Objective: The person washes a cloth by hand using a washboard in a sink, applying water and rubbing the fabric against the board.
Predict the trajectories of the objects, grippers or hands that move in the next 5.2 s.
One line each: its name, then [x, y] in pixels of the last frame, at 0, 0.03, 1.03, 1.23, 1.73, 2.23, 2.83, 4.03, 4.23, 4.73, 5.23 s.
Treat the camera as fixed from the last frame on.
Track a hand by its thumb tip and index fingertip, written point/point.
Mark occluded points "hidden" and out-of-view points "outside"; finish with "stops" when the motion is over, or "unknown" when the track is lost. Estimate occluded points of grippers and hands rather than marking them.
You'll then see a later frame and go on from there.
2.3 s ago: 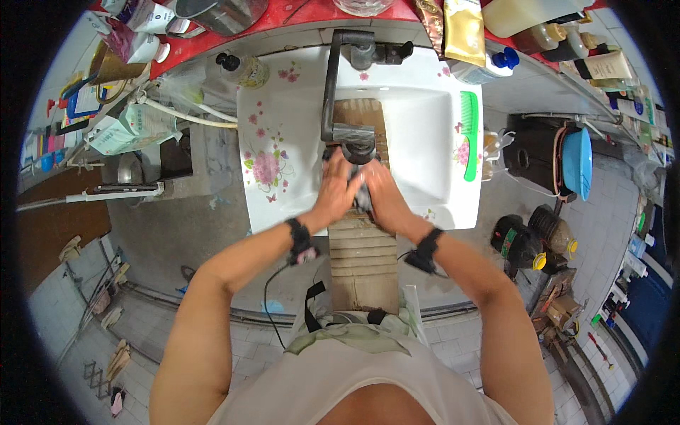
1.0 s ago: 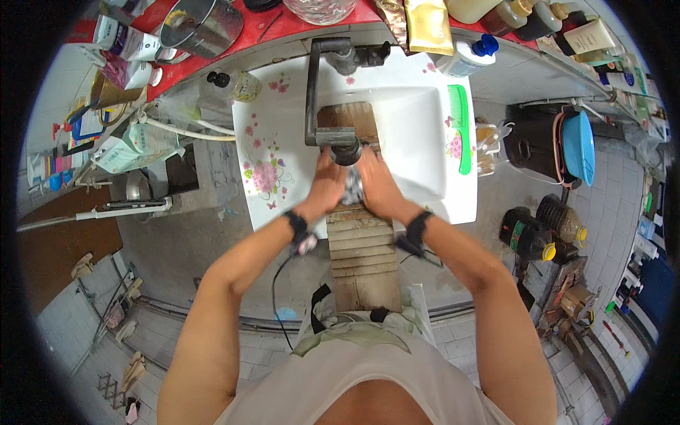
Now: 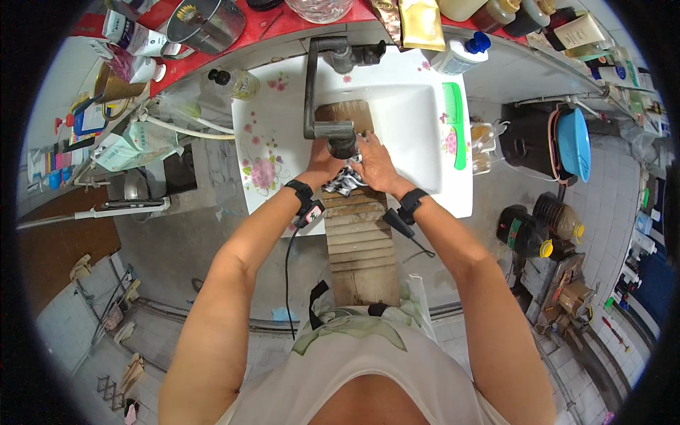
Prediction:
black and white patterned cloth: [347, 173] [344, 174] [357, 171] [351, 180] [352, 175] [346, 172] [350, 163] [352, 189] [343, 170] [354, 169] [349, 170]
left hand: [343, 146]/[343, 131] [343, 146]/[342, 131] [355, 170]/[346, 148] [342, 182]/[346, 162] [348, 172]/[346, 154] [339, 156]/[333, 139] [351, 152]/[341, 131] [349, 196]/[344, 178] [341, 165]/[332, 147] [360, 154]/[345, 133] [352, 144]/[344, 124]
right hand: [350, 162]/[354, 133] [349, 163]/[354, 134] [349, 173]/[355, 146] [354, 184]/[348, 156] [355, 184]/[351, 157] [348, 165]/[342, 136] [352, 154]/[354, 128] [357, 200]/[359, 176] [351, 180]/[349, 151] [344, 159]/[353, 131] [347, 151]/[347, 122]

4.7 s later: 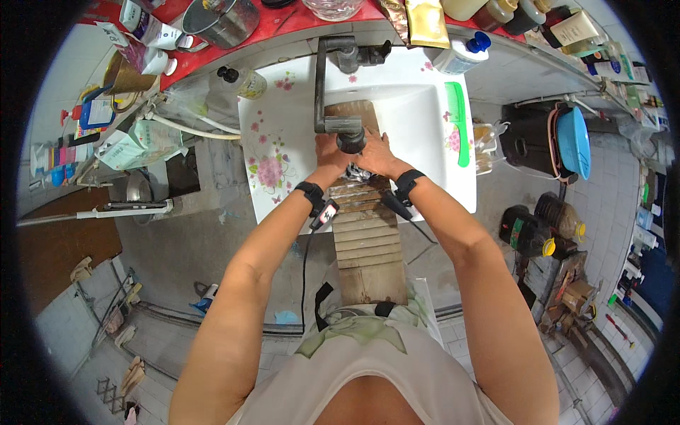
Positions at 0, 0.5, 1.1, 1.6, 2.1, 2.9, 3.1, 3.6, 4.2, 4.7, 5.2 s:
black and white patterned cloth: [356, 166] [351, 167] [363, 173] [358, 181] [354, 182] [354, 177] [356, 173] [346, 172] [348, 183] [353, 162] [359, 172]
left hand: [361, 151]/[346, 131] [353, 142]/[344, 123] [368, 171]/[359, 151] [353, 181]/[352, 164] [354, 181]/[352, 165] [353, 167]/[346, 150] [354, 169]/[348, 151] [342, 163]/[337, 147] [335, 188]/[330, 169] [340, 172]/[339, 163] [356, 187]/[350, 165]
right hand: [346, 156]/[354, 128] [349, 148]/[348, 120] [360, 175]/[362, 144] [360, 199]/[361, 163] [358, 202]/[361, 167] [353, 185]/[357, 153] [358, 187]/[359, 155] [342, 174]/[342, 144] [366, 196]/[364, 157] [366, 168]/[367, 145] [363, 187]/[364, 162]

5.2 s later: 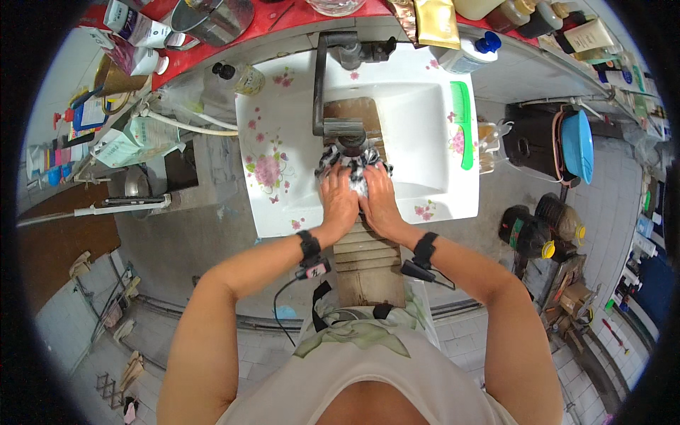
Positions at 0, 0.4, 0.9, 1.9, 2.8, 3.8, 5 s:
left hand: [352, 189]/[346, 166] [347, 185]/[340, 164] [351, 180]/[346, 168] [346, 174]/[346, 155] [353, 184]/[348, 170] [336, 164]/[334, 147] [348, 166]/[345, 138]
right hand: [360, 189]/[360, 163] [351, 206]/[352, 168] [344, 216]/[349, 174] [354, 192]/[352, 162] [360, 210]/[357, 175] [351, 184]/[346, 149] [374, 169]/[365, 141]

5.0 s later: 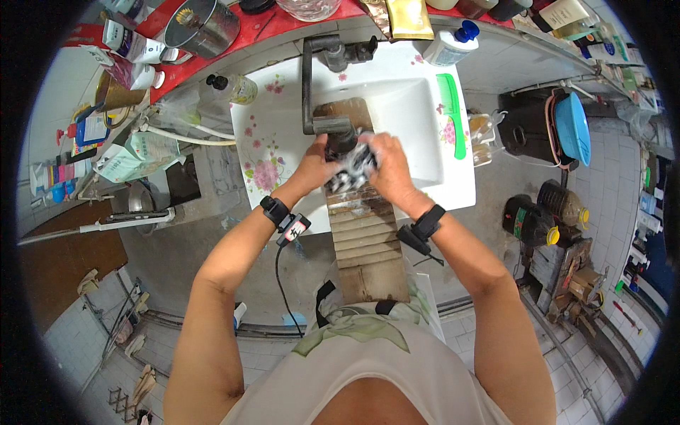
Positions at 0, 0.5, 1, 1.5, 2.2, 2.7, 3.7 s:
left hand: [349, 162]/[345, 136] [337, 148]/[331, 131] [346, 161]/[342, 141] [338, 153]/[335, 138] [354, 171]/[344, 151] [354, 177]/[350, 157] [351, 182]/[345, 164]
right hand: [374, 163]/[363, 137] [345, 158]/[343, 129] [352, 163]/[339, 143] [346, 169]/[337, 141] [358, 185]/[355, 152] [355, 194]/[357, 160] [357, 196]/[354, 164]

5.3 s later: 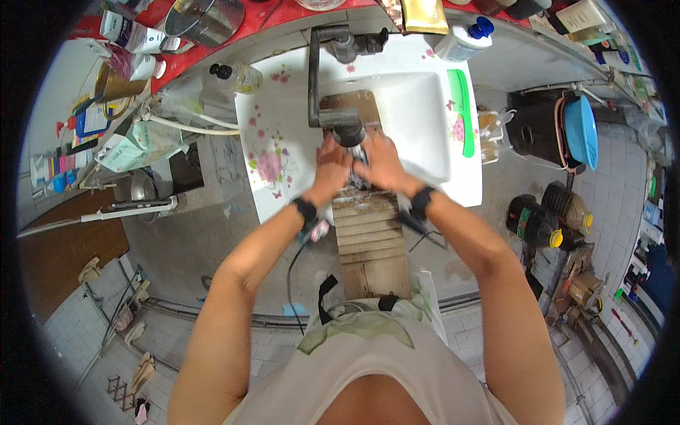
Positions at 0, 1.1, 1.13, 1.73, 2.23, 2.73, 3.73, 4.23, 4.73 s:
black and white patterned cloth: [357, 163] [355, 171] [355, 169] [347, 158] [351, 160] [353, 160] [351, 156] [354, 151] [340, 157]
left hand: [350, 155]/[346, 135] [350, 173]/[352, 160] [352, 162]/[354, 149] [347, 140]/[342, 129] [351, 140]/[347, 127] [349, 147]/[340, 125] [347, 129]/[344, 114] [337, 158]/[329, 131] [329, 131]/[328, 117]
right hand: [355, 163]/[358, 128] [355, 191]/[352, 160] [356, 179]/[353, 149] [347, 150]/[349, 118] [349, 152]/[351, 121] [346, 161]/[346, 127] [350, 147]/[355, 114] [383, 157]/[370, 132] [352, 146]/[345, 121]

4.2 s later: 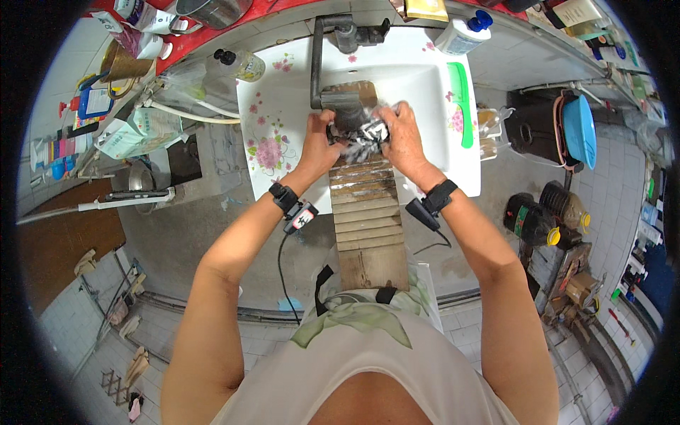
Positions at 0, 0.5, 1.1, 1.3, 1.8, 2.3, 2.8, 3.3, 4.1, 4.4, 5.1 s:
black and white patterned cloth: [360, 136] [346, 142] [357, 148] [363, 166] [362, 158] [365, 161] [361, 155] [360, 149] [354, 132] [355, 140] [354, 144]
left hand: [343, 143]/[337, 116] [337, 118]/[336, 104] [353, 128]/[355, 115] [360, 161]/[362, 145] [364, 168]/[360, 141] [361, 160]/[359, 138] [361, 153]/[358, 128] [354, 146]/[351, 121] [349, 138]/[335, 106] [339, 135]/[337, 124] [347, 128]/[337, 111]
right hand: [388, 143]/[376, 118] [358, 132]/[352, 107] [360, 136]/[358, 108] [369, 182]/[366, 150] [372, 177]/[365, 141] [371, 169]/[366, 134] [371, 164]/[364, 129] [365, 158]/[359, 123] [377, 136]/[367, 119] [368, 141]/[365, 120] [352, 136]/[352, 106]

